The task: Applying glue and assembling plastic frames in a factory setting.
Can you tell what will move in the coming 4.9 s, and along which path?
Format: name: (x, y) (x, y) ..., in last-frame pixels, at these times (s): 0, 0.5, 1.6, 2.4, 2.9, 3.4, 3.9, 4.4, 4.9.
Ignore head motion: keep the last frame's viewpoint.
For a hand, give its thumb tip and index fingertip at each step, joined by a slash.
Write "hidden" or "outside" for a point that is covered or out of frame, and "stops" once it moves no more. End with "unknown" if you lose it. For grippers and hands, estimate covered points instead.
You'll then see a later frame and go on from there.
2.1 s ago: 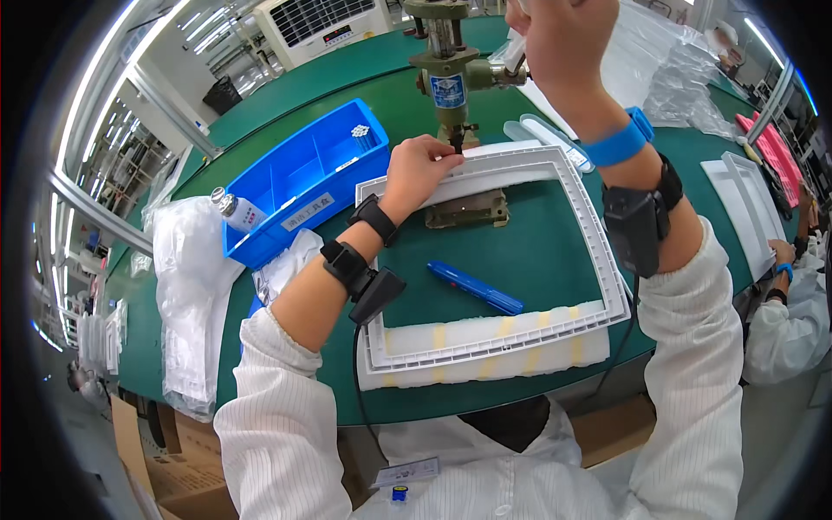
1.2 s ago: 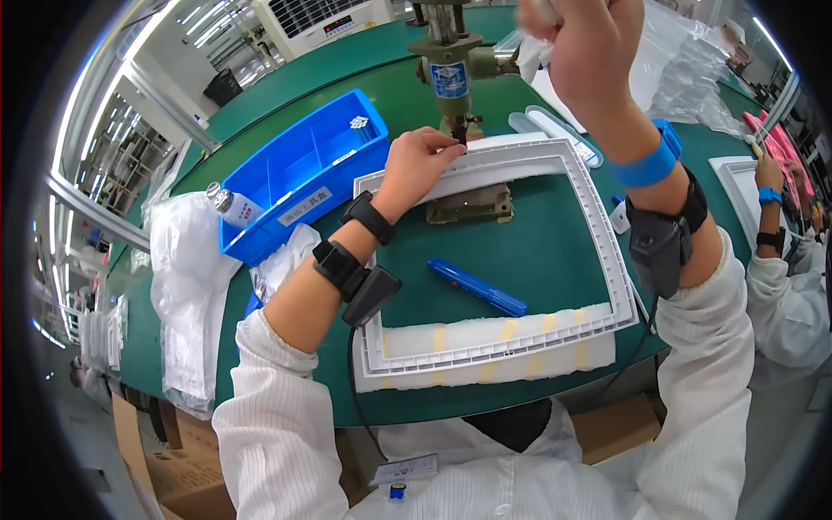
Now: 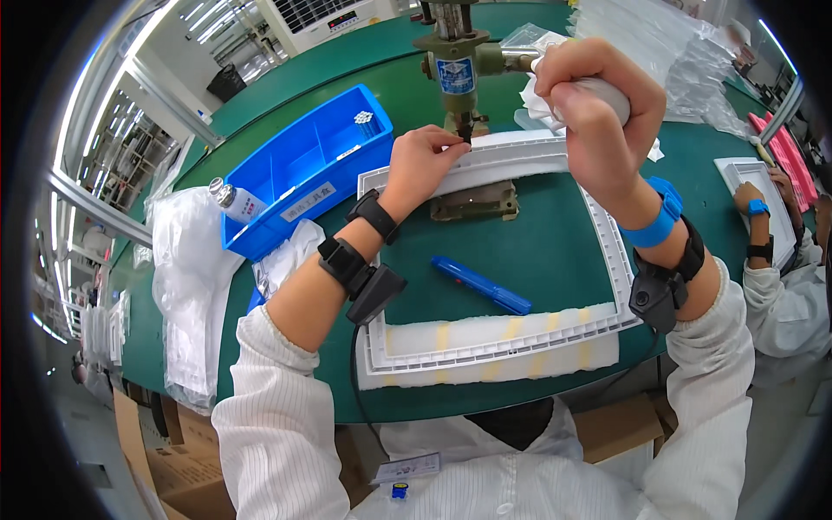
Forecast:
white rectangular plastic frame: (498, 255) (495, 253) (480, 251) (481, 247) (500, 240) (495, 250) (496, 252) (514, 336) (492, 290)
cloth-wrapped hand press lever: (549, 91) (542, 118) (541, 146) (544, 141) outside outside stops
small black piece: (468, 140) (466, 143) hidden hidden (471, 140) (446, 143) (392, 173) (335, 329) (329, 419)
left hand: (464, 148)/(458, 143) (465, 151)/(458, 145) (472, 153)/(465, 146) (476, 152)/(471, 146) (470, 146)/(464, 142) (443, 147)/(438, 141) (389, 176)/(391, 173) (328, 333)/(339, 330) (336, 421)/(335, 423)
right hand: (574, 94)/(550, 86) (558, 200)/(541, 193) (530, 229)/(539, 222) (536, 225)/(546, 220) outside (668, 234)/(656, 216) (646, 293)/(624, 304) (705, 270)/(679, 275) (573, 145)/(557, 158)

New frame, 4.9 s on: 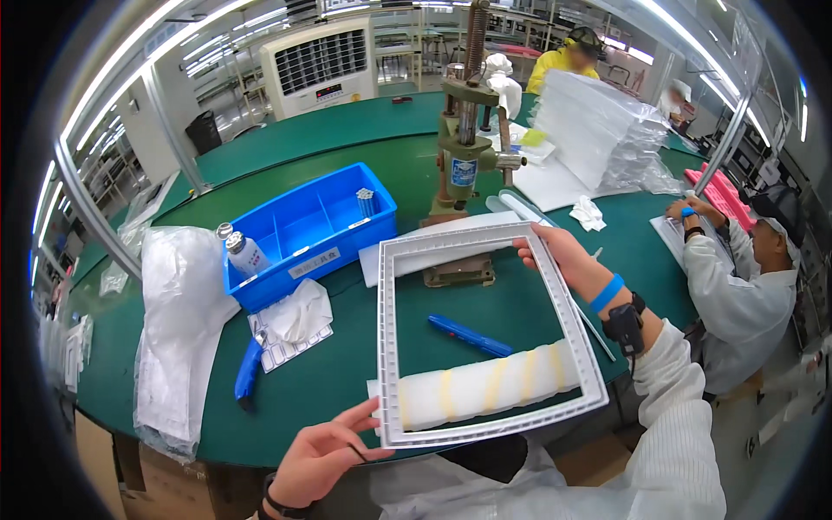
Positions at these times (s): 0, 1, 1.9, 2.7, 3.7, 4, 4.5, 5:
cloth-wrapped hand press lever: (503, 99) (499, 101) (537, 120) (533, 199) (507, 219) (509, 218) (527, 95) (498, 105)
small black piece: (356, 451) (451, 226) (451, 224) (449, 224) (450, 224) (452, 225) (453, 220) (390, 245)
left hand: (361, 453)/(364, 453) (448, 229)/(444, 225) (450, 228)/(443, 221) (448, 229)/(440, 223) (450, 232)/(442, 227) (452, 231)/(444, 226) (453, 223)/(447, 218) (391, 245)/(387, 244)
right hand: (535, 223)/(521, 235) (479, 55)/(484, 52) (531, 62)/(535, 52) (533, 253)/(530, 253) (503, 289)/(508, 285) (502, 288)/(509, 285) (538, 41)/(519, 44) (598, 395)/(585, 425)

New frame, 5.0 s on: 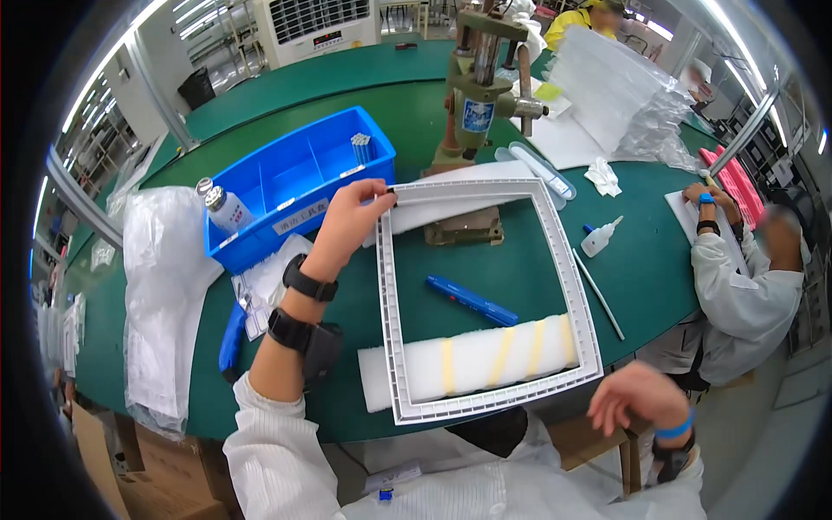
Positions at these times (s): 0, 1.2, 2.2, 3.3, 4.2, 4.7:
white rectangular plastic frame: (484, 299) (490, 302) (473, 275) stops
cloth-wrapped hand press lever: (524, 52) (524, 52) (501, 52) (572, 82) (565, 135) (552, 161)
small black piece: (391, 195) (355, 390) (451, 172) (459, 175) stops
left hand: (392, 196)/(389, 194) (356, 399)/(348, 394) (450, 179)/(446, 174) (461, 180)/(451, 172) stops
right hand: (610, 379)/(592, 410) (576, 212)/(567, 232) outside (601, 47)/(591, 49) (589, 146)/(584, 144) (564, 229)/(561, 227)

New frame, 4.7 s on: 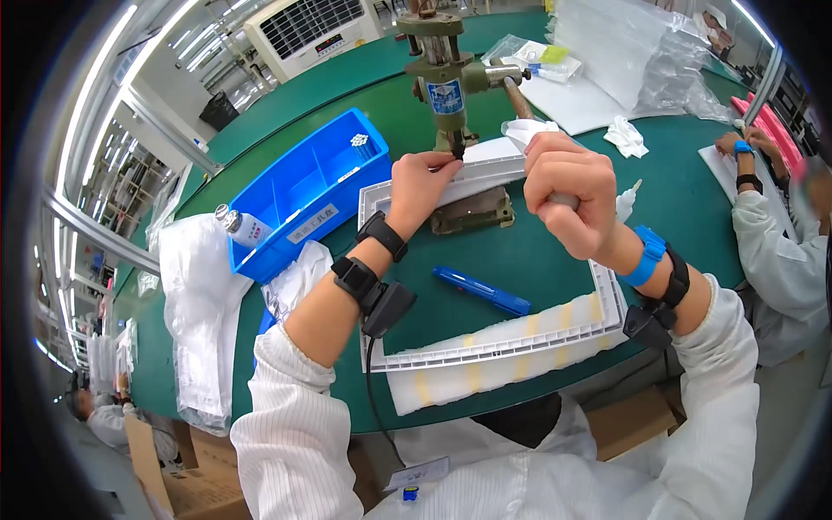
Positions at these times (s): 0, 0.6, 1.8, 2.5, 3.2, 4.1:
white rectangular plastic frame: (487, 264) (487, 266) (487, 260) (488, 254) (490, 258) (493, 309)
cloth-wrapped hand press lever: (533, 130) (526, 152) (525, 148) (513, 12) (485, 14) (485, 14)
small black piece: (459, 159) (459, 160) (462, 157) (458, 159) (352, 216) (360, 351)
left hand: (459, 163)/(450, 156) (459, 166)/(452, 160) (460, 164)/(453, 159) (459, 164)/(452, 158) (350, 220)/(354, 217) (352, 352)/(360, 346)
right hand: (553, 206)/(548, 204) (522, 232)/(532, 233) (519, 229)/(528, 229) outside (648, 325)/(641, 338) (588, 359)/(558, 378)

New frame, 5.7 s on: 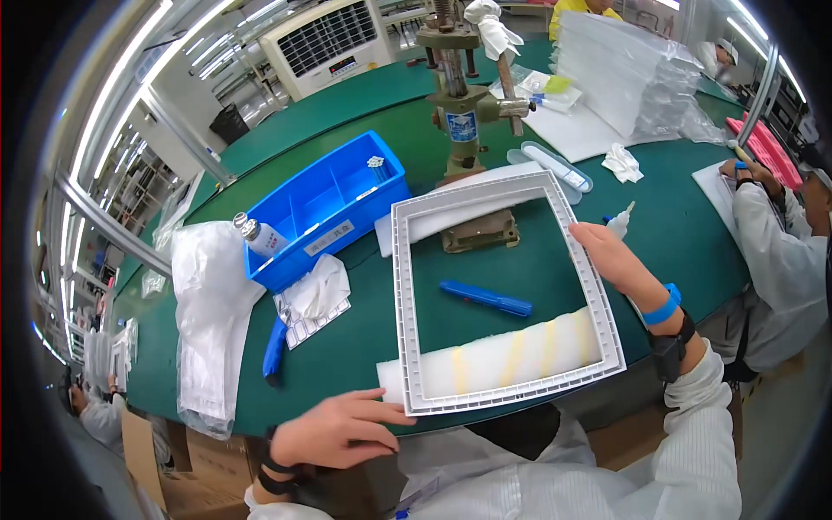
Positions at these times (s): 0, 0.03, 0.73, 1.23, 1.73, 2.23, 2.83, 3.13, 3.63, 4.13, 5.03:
cloth-wrapped hand press lever: (501, 49) (501, 49) (501, 49) (508, 60) (520, 65) (532, 82) (533, 84) (541, 107) (543, 115) (540, 100) (543, 137)
left hand: (388, 447)/(395, 445) (383, 445)/(390, 442) (475, 187)/(470, 181) stops
right hand: (575, 228)/(566, 244) (575, 229)/(566, 245) (563, 64)/(555, 69) (478, 5)/(479, 9) outside (539, 16)/(535, 18) (534, 17)/(534, 17) (557, 63)/(554, 61) (558, 88)/(554, 79) (552, 50)/(546, 50) (562, 150)/(560, 147)

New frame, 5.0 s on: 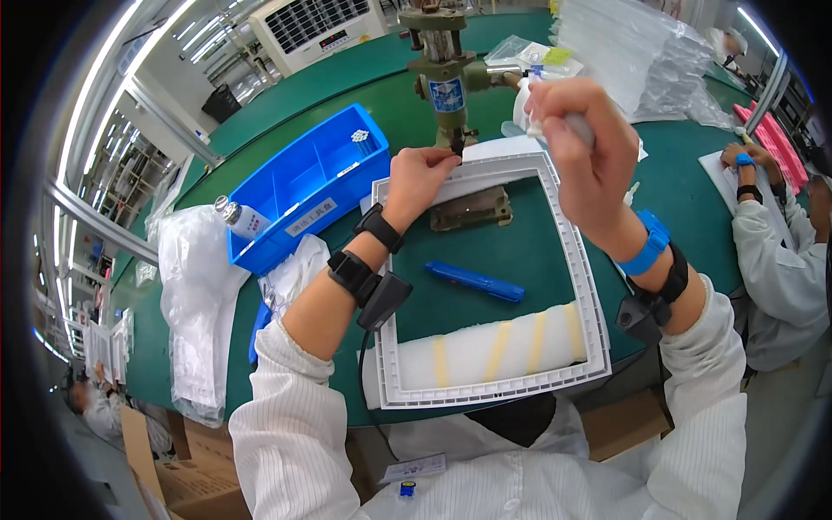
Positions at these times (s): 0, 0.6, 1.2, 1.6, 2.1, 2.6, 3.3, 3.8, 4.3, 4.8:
cloth-wrapped hand press lever: (530, 101) (537, 118) (535, 114) (532, 125) (525, 144) (523, 150) (529, 151) (528, 150) (529, 142) outside
right hand: (554, 117)/(551, 113) (549, 178)/(546, 175) (551, 165)/(545, 164) (543, 202)/(538, 204) (536, 242)/(540, 236) (520, 241)/(531, 233) (520, 239)/(530, 232) (515, 239)/(527, 231) (527, 239)/(539, 232) outside

